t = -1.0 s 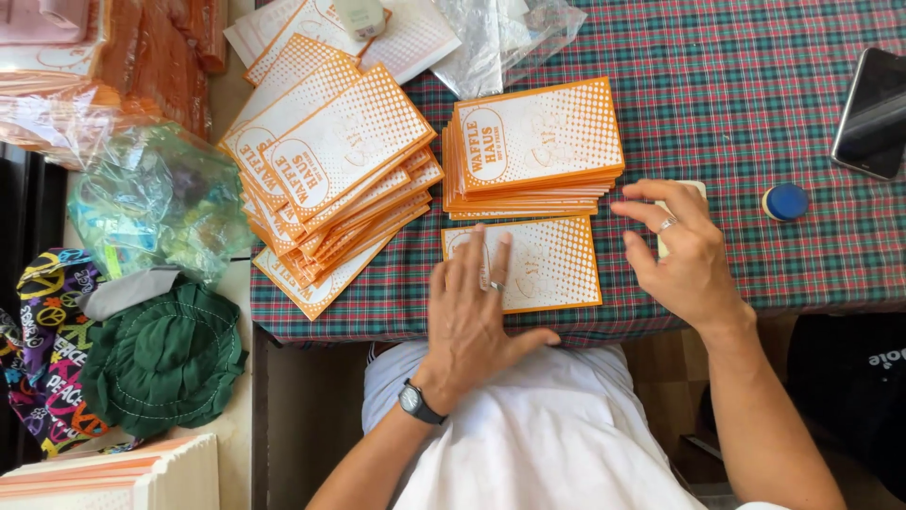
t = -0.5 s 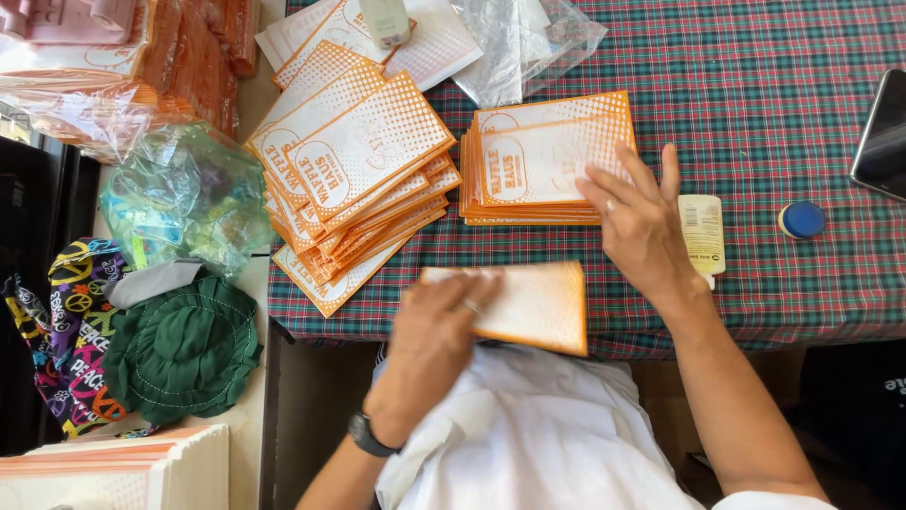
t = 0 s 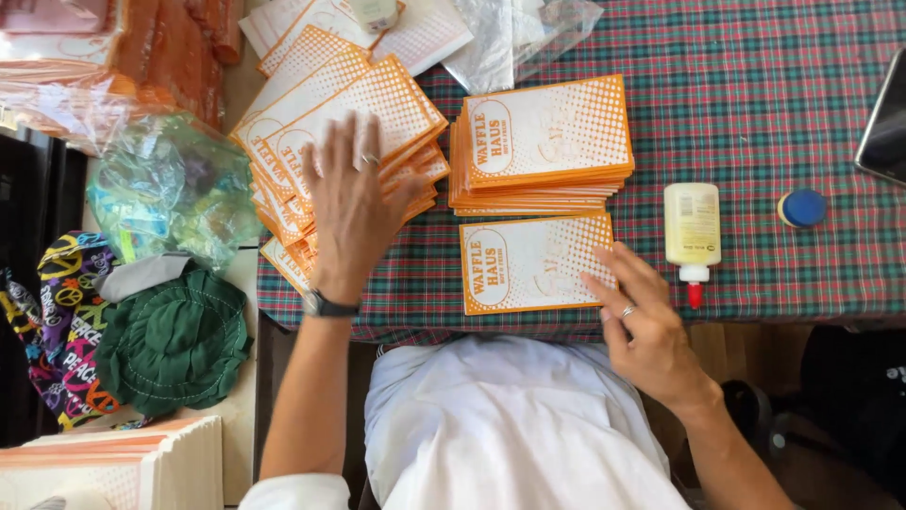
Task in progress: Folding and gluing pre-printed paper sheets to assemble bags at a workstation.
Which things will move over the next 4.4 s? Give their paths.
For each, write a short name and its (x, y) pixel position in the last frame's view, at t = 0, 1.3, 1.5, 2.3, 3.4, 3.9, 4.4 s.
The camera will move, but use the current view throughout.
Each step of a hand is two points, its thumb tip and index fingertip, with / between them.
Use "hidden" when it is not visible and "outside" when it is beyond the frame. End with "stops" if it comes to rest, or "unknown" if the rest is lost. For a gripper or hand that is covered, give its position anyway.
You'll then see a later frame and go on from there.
orange and white printed paper bag: (538, 264) (537, 256) (537, 258) (537, 245) (538, 234) (539, 225) (536, 212)
glue bottle with red tip: (692, 232) (692, 232) (692, 232) (705, 236) (708, 271) (653, 292) (541, 290)
left hand: (430, 180)/(371, 119) (568, 283)/(572, 284) (553, 268)/(565, 276) (589, 287)/(578, 222) (588, 292)/(580, 215) (581, 250)/(577, 227) (575, 223)/(570, 248)
right hand: (603, 305)/(580, 278) (633, 275)/(589, 244) (700, 231)/(703, 210) (707, 250)/(728, 218) (708, 282)/(735, 256) (650, 304)/(677, 289) (540, 310)/(557, 280)

